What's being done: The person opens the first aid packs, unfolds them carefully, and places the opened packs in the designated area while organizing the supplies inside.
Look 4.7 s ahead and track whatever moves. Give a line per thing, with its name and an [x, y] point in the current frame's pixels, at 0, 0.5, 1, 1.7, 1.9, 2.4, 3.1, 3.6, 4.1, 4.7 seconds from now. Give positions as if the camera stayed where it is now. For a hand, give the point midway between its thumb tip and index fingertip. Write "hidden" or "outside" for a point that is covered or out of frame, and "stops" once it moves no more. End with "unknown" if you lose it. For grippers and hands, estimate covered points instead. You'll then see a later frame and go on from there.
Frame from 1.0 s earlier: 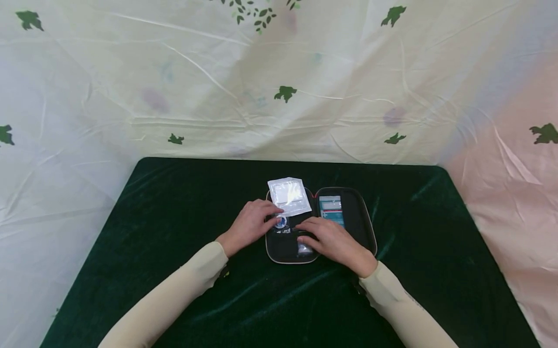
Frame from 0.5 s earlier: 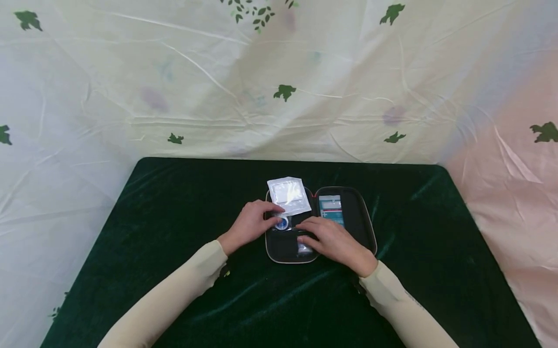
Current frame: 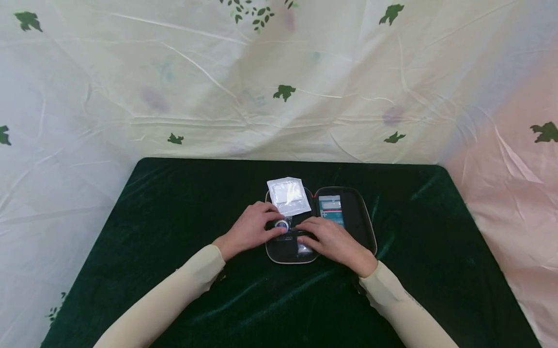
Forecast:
tape roll in clear wrapper: [282, 226] [283, 228] [284, 240] [284, 245] stops
left hand: [286, 225] [284, 242] [287, 246] [287, 247] [288, 247] [286, 238] [276, 187] [278, 186] [279, 188] [274, 185]
right hand: [298, 235] [298, 235] [298, 235] [298, 235] [298, 235] [297, 230] [292, 205] [288, 203] [287, 207] [291, 208]

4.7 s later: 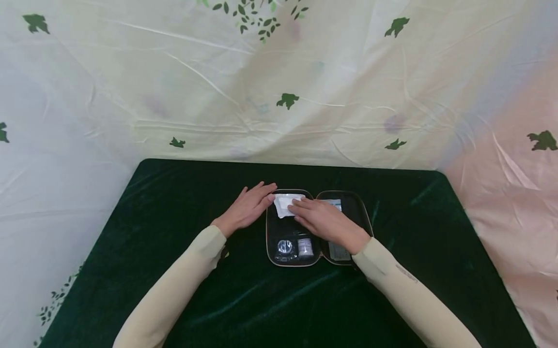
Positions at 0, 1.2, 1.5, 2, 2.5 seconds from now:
white flat first aid packets: [289, 206] [294, 230] [294, 235] [291, 229] hidden
right hand: [293, 215] [300, 241] [300, 246] [296, 240] unknown

